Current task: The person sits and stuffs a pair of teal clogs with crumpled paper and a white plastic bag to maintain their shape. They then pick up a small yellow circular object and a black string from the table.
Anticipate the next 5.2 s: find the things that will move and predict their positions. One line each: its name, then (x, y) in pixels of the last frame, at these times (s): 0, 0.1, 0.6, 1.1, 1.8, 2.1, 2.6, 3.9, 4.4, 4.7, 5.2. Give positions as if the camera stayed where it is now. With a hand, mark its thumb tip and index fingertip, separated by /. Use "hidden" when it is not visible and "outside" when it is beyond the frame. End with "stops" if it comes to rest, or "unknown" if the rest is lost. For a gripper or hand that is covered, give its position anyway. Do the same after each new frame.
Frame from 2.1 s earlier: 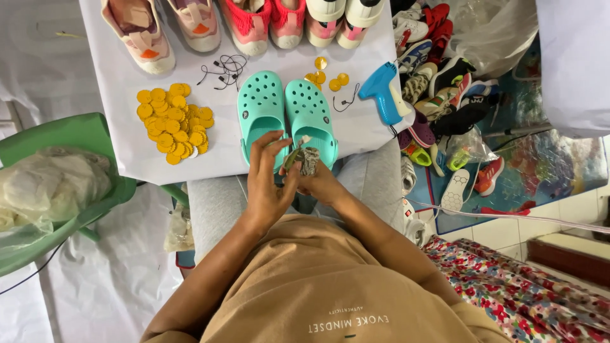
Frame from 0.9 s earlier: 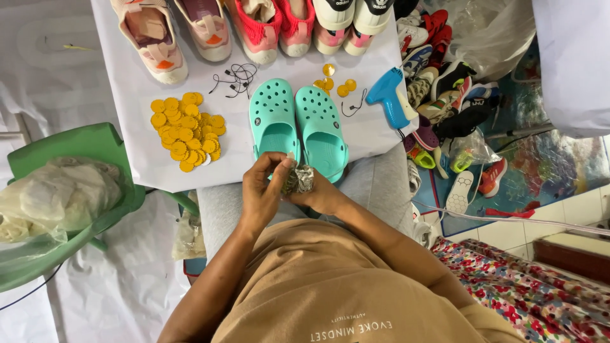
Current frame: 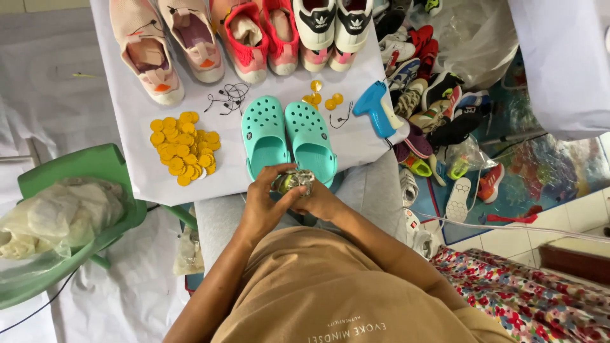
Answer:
crumpled grey printed paper wad: (295, 182) (295, 181) (293, 198) (293, 197) (296, 191) (291, 198) (284, 195) (275, 183) (268, 191) (275, 197) (308, 173)
left hand: (305, 191)/(297, 166) (303, 187)/(292, 160) (304, 191)/(311, 191) (323, 195)/(326, 178) (318, 177)/(309, 164) (272, 160)/(287, 156) (265, 163)/(271, 150) (252, 155)/(272, 157) (248, 157)/(264, 162) (256, 165)/(270, 167) (284, 175)/(278, 163)
right hand: (280, 205)/(278, 198) (279, 207)/(280, 204) (280, 220)/(280, 212) (280, 216)/(280, 204) (271, 203)/(277, 185) (275, 220)/(274, 173) (291, 176)/(280, 182) (278, 199)/(277, 182) (278, 210)/(277, 185) (282, 211)/(280, 183) (321, 179)/(319, 164)

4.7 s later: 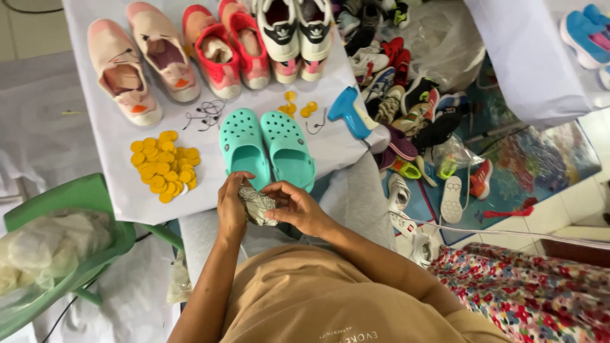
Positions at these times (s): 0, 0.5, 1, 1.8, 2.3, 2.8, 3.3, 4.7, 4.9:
crumpled grey printed paper wad: (257, 205) (288, 179) (248, 171) (242, 160) (245, 154) (246, 151) (248, 150) (244, 155) (243, 154)
left hand: (237, 176)/(252, 178) (265, 183)/(257, 172) (238, 177)/(232, 168) (249, 175)/(242, 171) (238, 161)/(237, 147) (245, 162)/(235, 149) (249, 161)/(239, 147) (249, 163)/(242, 128) (238, 157)/(243, 133)
right hand: (263, 217)/(260, 191) (301, 185)/(298, 171) (251, 178)/(259, 166) (250, 178)/(251, 155) (252, 191)/(247, 170) (252, 200)/(250, 171) (253, 196)/(255, 181) (253, 200)/(258, 192) (251, 200)/(258, 193)

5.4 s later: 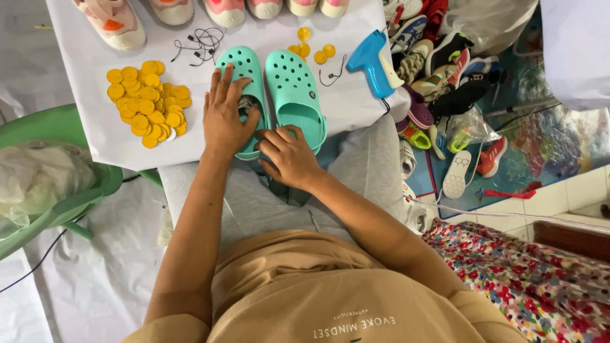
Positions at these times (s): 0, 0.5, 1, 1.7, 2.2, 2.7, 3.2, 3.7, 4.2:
crumpled grey printed paper wad: (245, 104) (243, 105) hidden hidden (238, 108) (231, 111) (230, 128) stops
teal clog: (243, 99) (242, 99) (240, 100) (230, 103) (234, 104) (231, 107) (226, 111) (220, 129) (220, 129)
left hand: (254, 110)/(250, 82) (243, 106)/(248, 80) (241, 104)/(248, 83) (235, 106)/(245, 83) (233, 109)/(243, 84) (234, 112)/(229, 85) (233, 116)/(226, 92) (159, 189)/(171, 191) (75, 214)/(71, 206)
right hand: (255, 157)/(265, 151) (262, 157)/(262, 147) (256, 155)/(265, 151) (262, 158)/(259, 147) (263, 159)/(259, 139) (259, 160)/(258, 136) (264, 159)/(261, 135) (206, 210)/(192, 176) (197, 247)/(159, 212)

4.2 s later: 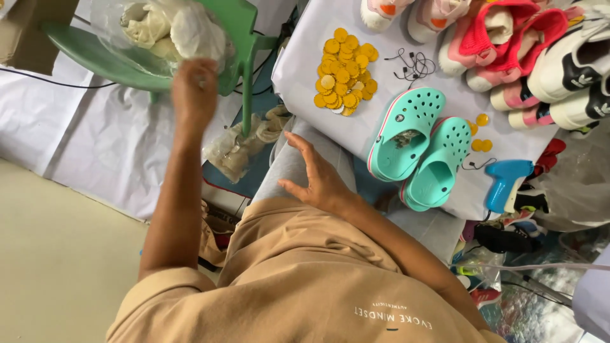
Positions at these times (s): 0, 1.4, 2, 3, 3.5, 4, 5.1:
crumpled white plastic bag: (145, 27) (145, 27) (146, 37) (136, 32) (152, 35) (154, 25) (501, 212)
left hand: (209, 73)/(213, 65) (129, 38)/(110, 22) (119, 35)/(120, 37) (109, 40)/(104, 41) (133, 64)/(137, 31) (151, 34)/(157, 40) (421, 224)/(427, 225)
right hand: (282, 184)/(289, 136) (293, 182)/(301, 138) (291, 180)/(300, 137) (294, 182)/(302, 137) (295, 184)/(304, 139) (295, 182)/(303, 138) (466, 194)/(431, 178)

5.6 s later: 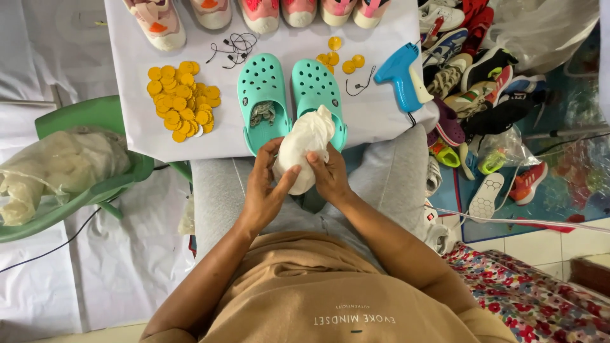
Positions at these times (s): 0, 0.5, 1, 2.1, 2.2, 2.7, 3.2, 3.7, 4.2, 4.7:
crumpled white plastic bag: (304, 150) (265, 132) (294, 138) (302, 167) (305, 168) (307, 170) (317, 166) (306, 135) (306, 132) (305, 122)
left hand: (302, 169)/(286, 139) (279, 156)/(243, 122) (267, 148)/(270, 136) (263, 152)/(286, 157) (268, 151)/(290, 160) (278, 138)/(294, 142) (302, 151)/(315, 127) (311, 153)/(288, 138) (287, 139)/(269, 129) (306, 145)/(269, 119)
right hand: (307, 152)/(299, 150) (299, 161)/(306, 127) (291, 165)/(305, 125) (339, 143)/(302, 151) (349, 142)/(302, 159) (339, 154)/(307, 160) (328, 153)/(312, 133) (305, 169)/(325, 120) (342, 138)/(329, 118) (339, 142)/(331, 115)

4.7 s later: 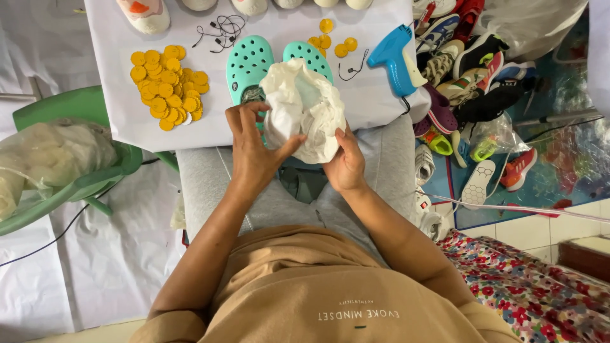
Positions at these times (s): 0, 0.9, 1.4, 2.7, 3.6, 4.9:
crumpled white plastic bag: (303, 111) (311, 116) (301, 114) (289, 133) (311, 115) (285, 136)
small white paper wad: (280, 116) (281, 111) (258, 105) (267, 132) (196, 95) (252, 120)
left hand: (305, 136)/(266, 109) (279, 122)/(264, 103) (245, 115)/(253, 99) (292, 145)/(240, 101) (187, 93)/(200, 87) (262, 136)/(246, 101)
right hand: (338, 132)/(329, 105) (362, 123)/(346, 113) (360, 123)/(345, 111) (300, 128)/(301, 123) (321, 113)/(321, 101) (280, 147)/(281, 115)

